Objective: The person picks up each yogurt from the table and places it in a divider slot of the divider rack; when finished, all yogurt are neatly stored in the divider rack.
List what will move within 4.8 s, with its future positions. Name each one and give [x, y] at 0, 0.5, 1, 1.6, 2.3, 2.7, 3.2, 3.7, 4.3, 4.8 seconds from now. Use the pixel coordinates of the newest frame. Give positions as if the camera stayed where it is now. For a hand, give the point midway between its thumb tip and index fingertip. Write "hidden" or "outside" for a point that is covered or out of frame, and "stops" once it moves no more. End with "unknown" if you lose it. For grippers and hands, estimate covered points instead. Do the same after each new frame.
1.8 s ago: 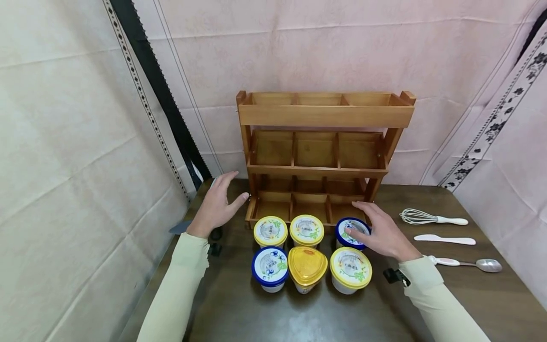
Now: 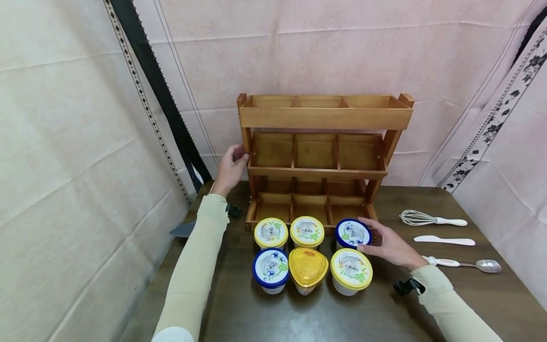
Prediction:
blue-lidded yogurt cup: [352, 236] [351, 236] [353, 234] [357, 224] [357, 206] [356, 205] [351, 209] stops
right hand: [356, 232] [356, 234] [358, 230] [362, 218] [364, 203] [362, 201] [356, 207] [356, 208] [359, 202] [351, 222]

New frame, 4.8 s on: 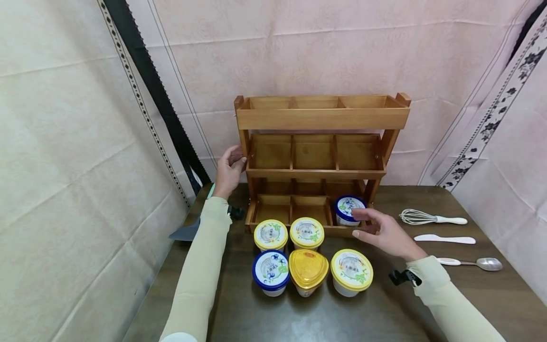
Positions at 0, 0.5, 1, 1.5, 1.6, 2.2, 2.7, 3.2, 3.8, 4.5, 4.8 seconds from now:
round yellow-lidded yogurt cup: [350, 273] [350, 273] [351, 272] [351, 269] [352, 264] [347, 232] [342, 214] [333, 204] [320, 200] [308, 201] [308, 203]
right hand: [351, 222] [352, 246] [351, 262] [352, 262] [352, 258] [349, 228] [343, 212] [334, 202] [321, 199] [309, 199] [310, 201]

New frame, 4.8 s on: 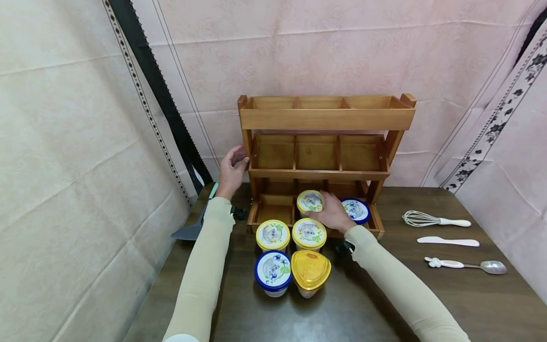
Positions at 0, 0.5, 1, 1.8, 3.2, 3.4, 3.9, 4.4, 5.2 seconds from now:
yogurt cup with triangular golden lid: [310, 272] [310, 272] [310, 272] [310, 272] [310, 271] [310, 271] [313, 261] [310, 244] [292, 215]
right hand: [312, 201] [312, 199] [313, 199] [316, 228] [307, 270] [308, 268] [311, 259] [309, 242] [293, 212]

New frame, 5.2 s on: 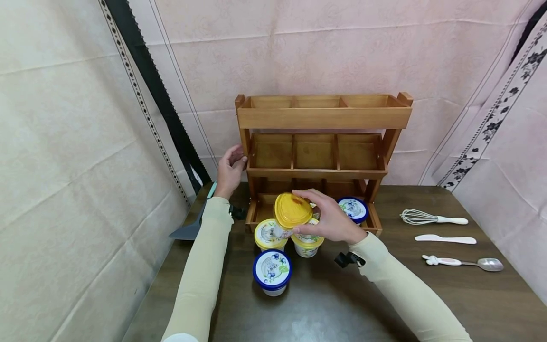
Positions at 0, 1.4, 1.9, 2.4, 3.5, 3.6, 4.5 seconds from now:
yogurt cup with triangular golden lid: [291, 214] [272, 200] stops
right hand: [291, 211] [272, 196] [270, 198] [272, 196] [295, 204] [298, 206] [311, 228]

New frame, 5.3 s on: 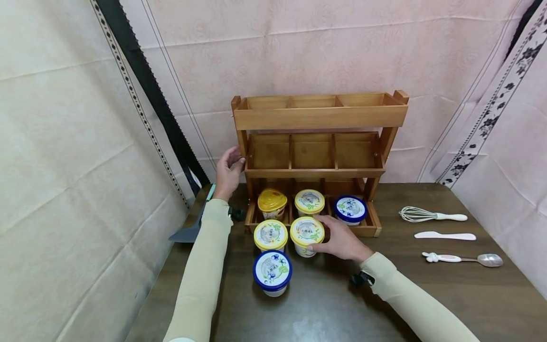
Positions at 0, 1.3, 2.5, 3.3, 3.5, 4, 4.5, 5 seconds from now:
round yellow-lidded yogurt cup: [307, 235] [341, 190] [365, 151] stops
right hand: [308, 232] [346, 187] [369, 150] [367, 152] [370, 151] [359, 160] [333, 178] [309, 208]

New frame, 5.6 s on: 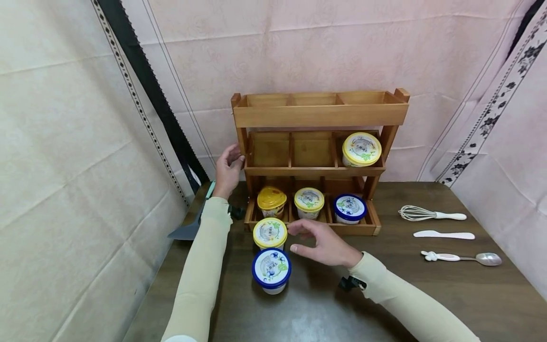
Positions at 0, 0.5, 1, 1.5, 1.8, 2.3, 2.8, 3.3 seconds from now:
blue-lidded yogurt cup: [271, 270] [271, 270] [271, 270] [272, 268] [276, 260] [285, 232] [297, 203] [310, 172]
right hand: [287, 238] [279, 253] [272, 267] [273, 265] [278, 256] [289, 229] [300, 201] [314, 172]

